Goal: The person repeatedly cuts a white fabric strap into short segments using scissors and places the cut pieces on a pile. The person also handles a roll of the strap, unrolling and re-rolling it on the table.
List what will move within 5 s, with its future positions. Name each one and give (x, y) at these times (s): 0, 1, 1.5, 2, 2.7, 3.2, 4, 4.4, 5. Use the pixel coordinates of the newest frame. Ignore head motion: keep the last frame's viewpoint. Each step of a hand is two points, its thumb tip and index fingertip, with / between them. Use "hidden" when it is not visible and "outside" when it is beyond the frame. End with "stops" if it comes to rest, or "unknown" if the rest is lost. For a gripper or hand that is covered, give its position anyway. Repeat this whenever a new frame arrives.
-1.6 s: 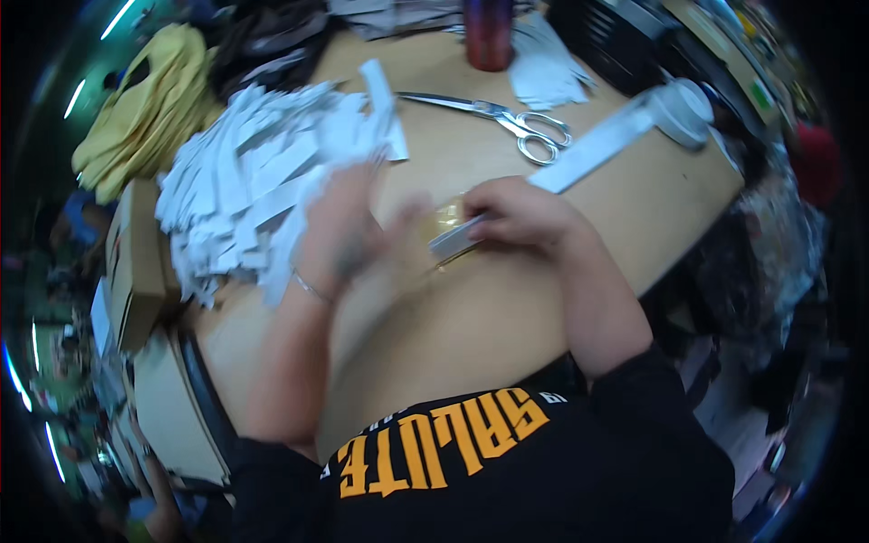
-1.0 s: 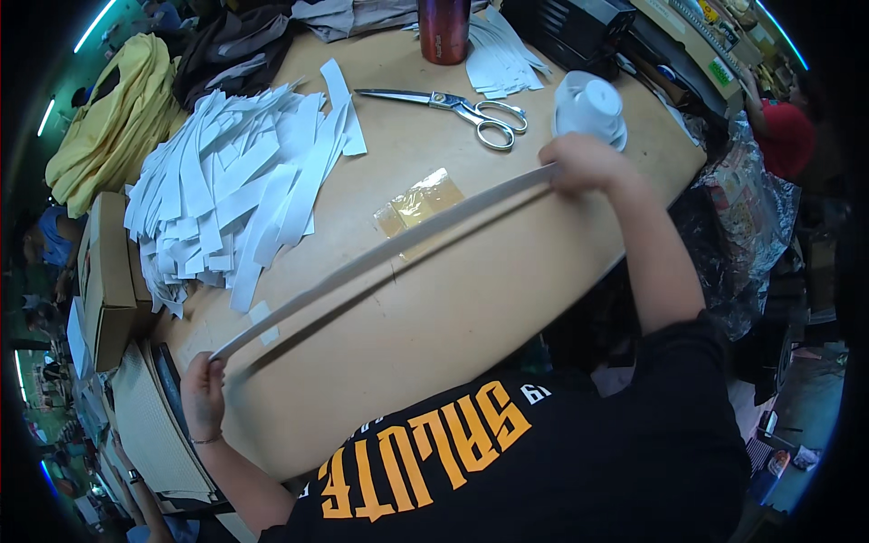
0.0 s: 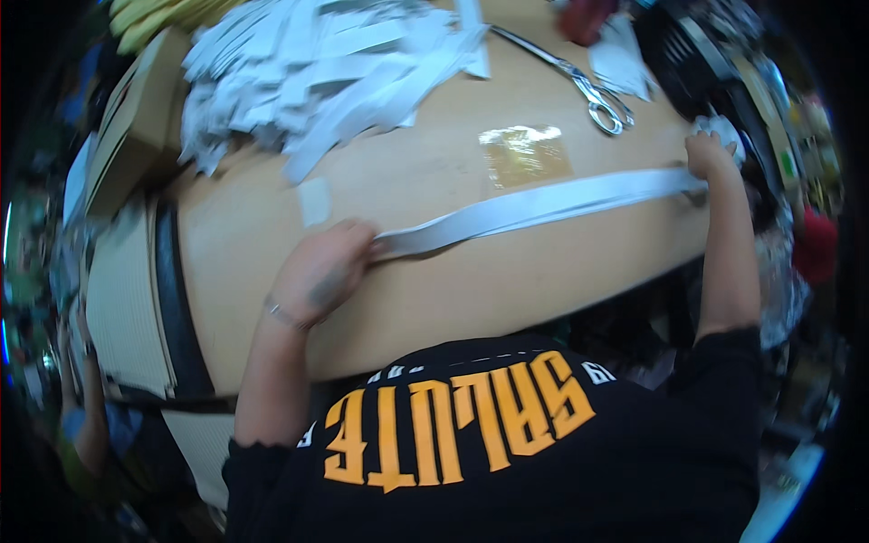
long white fabric strap: (550, 204) (559, 199) (567, 172) (543, 170) (493, 157) (470, 166) (473, 165) (562, 155) (533, 168)
left hand: (376, 248)/(367, 248) (367, 205)/(370, 216) (342, 216)/(330, 208) (348, 213)/(335, 216) (333, 210)/(332, 201) (328, 210)/(328, 201) (360, 188)/(368, 170) (466, 172)/(472, 161) (473, 182)/(473, 171)
right hand: (701, 160)/(687, 143) (398, 197)/(405, 186) (367, 186)/(375, 179) (358, 187)/(371, 174) (557, 158)/(546, 133) (502, 178)/(487, 160) (495, 182)/(487, 176) (494, 185)/(485, 175) (598, 115)/(601, 111)

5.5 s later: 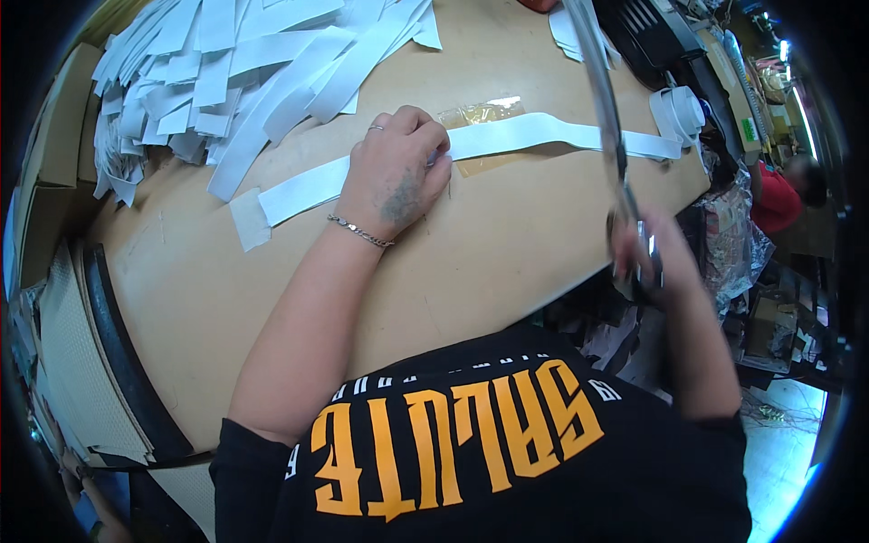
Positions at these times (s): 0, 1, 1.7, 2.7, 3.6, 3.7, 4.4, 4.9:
silver scissors: (618, 170) (514, 223) (585, 197) (564, 49) stops
long white fabric strap: (489, 137) (501, 126) (582, 125) (582, 125) (582, 125) (582, 125) (593, 172) (428, 170)
roll of white strap: (678, 114) (678, 114) (678, 114) (678, 114) (678, 114) (678, 114) (678, 114) (644, 95)
short white strap piece: hidden hidden (318, 183) (352, 174) outside hidden hidden hidden
left hand: (437, 160)/(437, 150) (440, 156)/(441, 141) (439, 157)/(449, 138) (431, 162)/(437, 131) outside unknown
right hand: (612, 227)/(608, 233) (517, 261)/(517, 303) (557, 228)/(565, 256) (490, 125)/(496, 95) (510, 136)/(509, 105) (503, 132)/(504, 100) (517, 230)/(512, 216) (621, 130)/(616, 120)

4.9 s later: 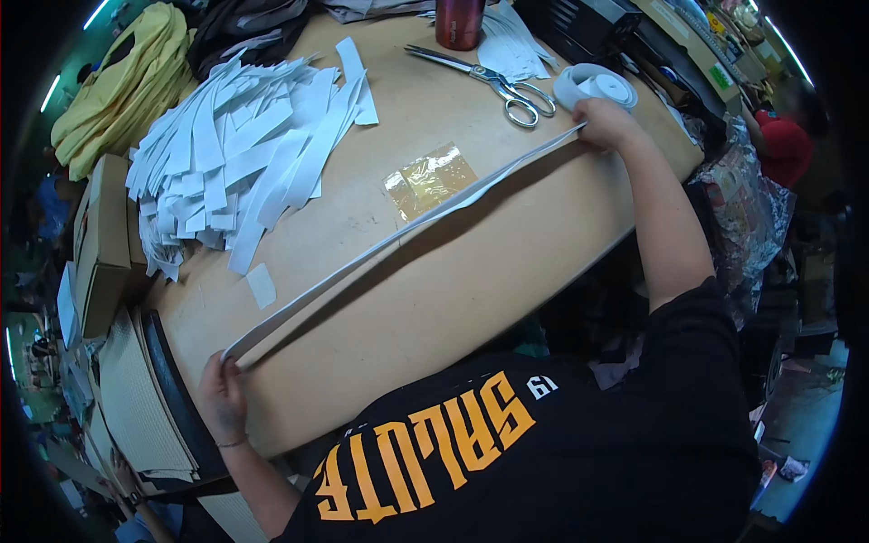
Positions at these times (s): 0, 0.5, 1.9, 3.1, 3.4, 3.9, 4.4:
long white fabric strap: (414, 225) (501, 205) (476, 179) (415, 194) (411, 195) (424, 187) (432, 181)
roll of white strap: (597, 90) (636, 93) (626, 93) stops
left hand: (229, 362)/(232, 357) (343, 285)/(341, 277) (285, 291)/(280, 291) (285, 288)/(280, 285) stops
right hand: (586, 134)/(581, 126) (657, 150)/(637, 115) (301, 252)/(312, 245) (448, 178)/(440, 164) (439, 173)/(438, 161) (420, 243)/(405, 219) (418, 241)/(401, 217)

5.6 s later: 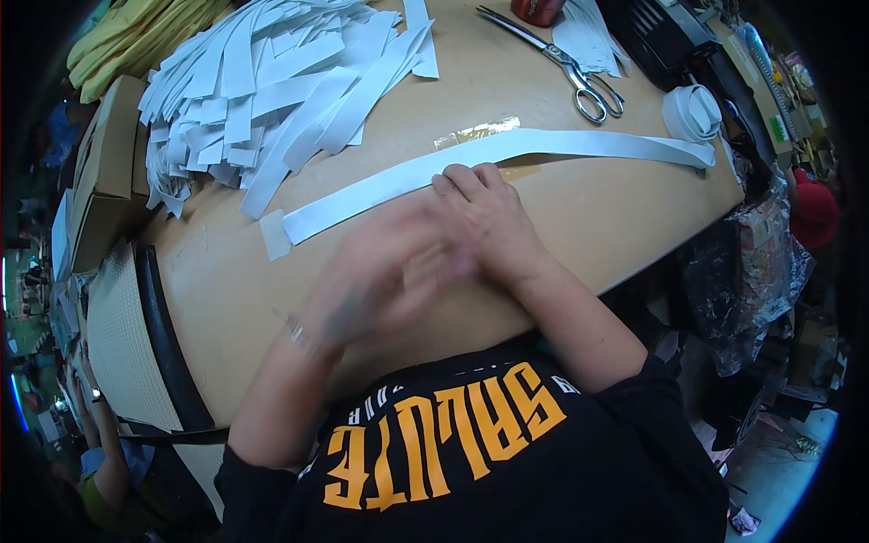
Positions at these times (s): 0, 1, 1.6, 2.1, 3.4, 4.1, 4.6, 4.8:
silver scissors: (566, 64) (591, 77) (526, 290) (503, 248) (547, 53) stops
long white fabric strap: (482, 151) (502, 150) (505, 144) (506, 146) (560, 150) (587, 148) (607, 150) (606, 174)
short white strap piece: hidden hidden hidden hidden (366, 197) (349, 207) (159, 16) hidden
left hand: (445, 262)/(447, 255) (433, 180)/(432, 169) (433, 179)/(432, 167) (431, 180)/(432, 167) (419, 191)/(422, 175) (427, 183)/(419, 167) outside (460, 153)/(437, 75)
right hand: (456, 212)/(442, 179) (607, 122)/(620, 130) (555, 344)/(553, 359) (510, 289)/(523, 320) (531, 97)/(536, 79) (460, 176)/(462, 149) (528, 162)/(530, 141) (514, 204)/(522, 188)

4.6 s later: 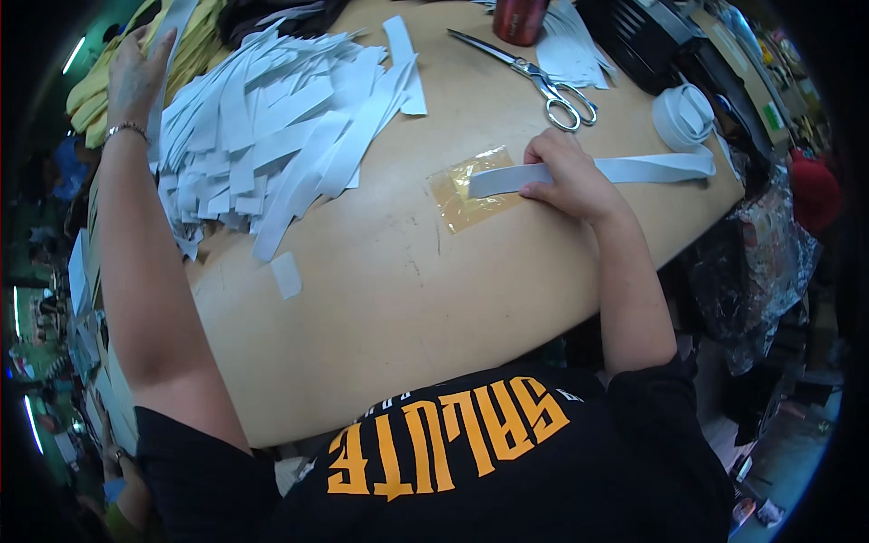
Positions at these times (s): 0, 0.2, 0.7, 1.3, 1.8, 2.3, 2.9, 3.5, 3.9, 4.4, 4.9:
long white fabric strap: (604, 170) (604, 194) (464, 271) (528, 213) (447, 250) (495, 245) (490, 246) (403, 229) (437, 223) (456, 215) (454, 198)
roll of white strap: (683, 117) (683, 117) (688, 131) (712, 121) (702, 127) stops
left hand: (172, 30)/(149, 32) (458, 187)/(432, 114) (287, 350)/(285, 349) (335, 306)/(330, 304) (324, 335)/(318, 335) (331, 278)/(336, 268) (322, 272)/(343, 268) (258, 263)/(267, 264) (362, 253)/(373, 252) (333, 261)/(347, 257) (317, 273)/(312, 266)
right hand: (528, 188)/(529, 167) (515, 230)/(522, 214) (587, 234)/(578, 217) (700, 158)/(692, 149) (490, 285)/(453, 220) (363, 269)/(378, 270) (357, 275)/(378, 266) (563, 233)/(560, 217) (485, 195)/(473, 159) (358, 266)/(341, 238) (348, 250)/(336, 227)

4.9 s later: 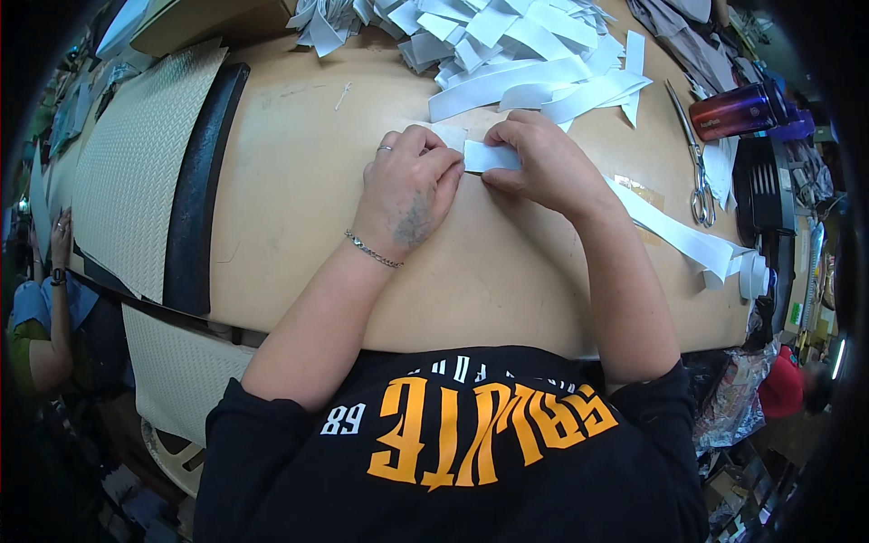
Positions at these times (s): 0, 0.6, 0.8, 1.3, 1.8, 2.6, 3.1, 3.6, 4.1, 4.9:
long white fabric strap: (631, 206) (633, 209) (616, 199) (621, 204) (602, 192) (614, 198) (634, 209) (629, 208) (613, 201) (615, 200)
left hand: (454, 171)/(453, 160) (466, 173)/(465, 144) (464, 171)/(461, 143) (455, 168)/(457, 142) (440, 162)/(444, 139) (570, 199)/(587, 184) (577, 201)/(582, 192) (592, 207)/(592, 197) (596, 193)/(599, 188) (464, 183)/(456, 156)
right hand: (495, 172)/(495, 142) (492, 177)/(490, 148) (489, 174)/(487, 154) (479, 175)/(479, 157) (611, 212)/(617, 202) (609, 212)/(616, 205) (679, 196)/(686, 190) (699, 203)/(706, 202) (624, 198)/(631, 186) (503, 178)/(509, 136)

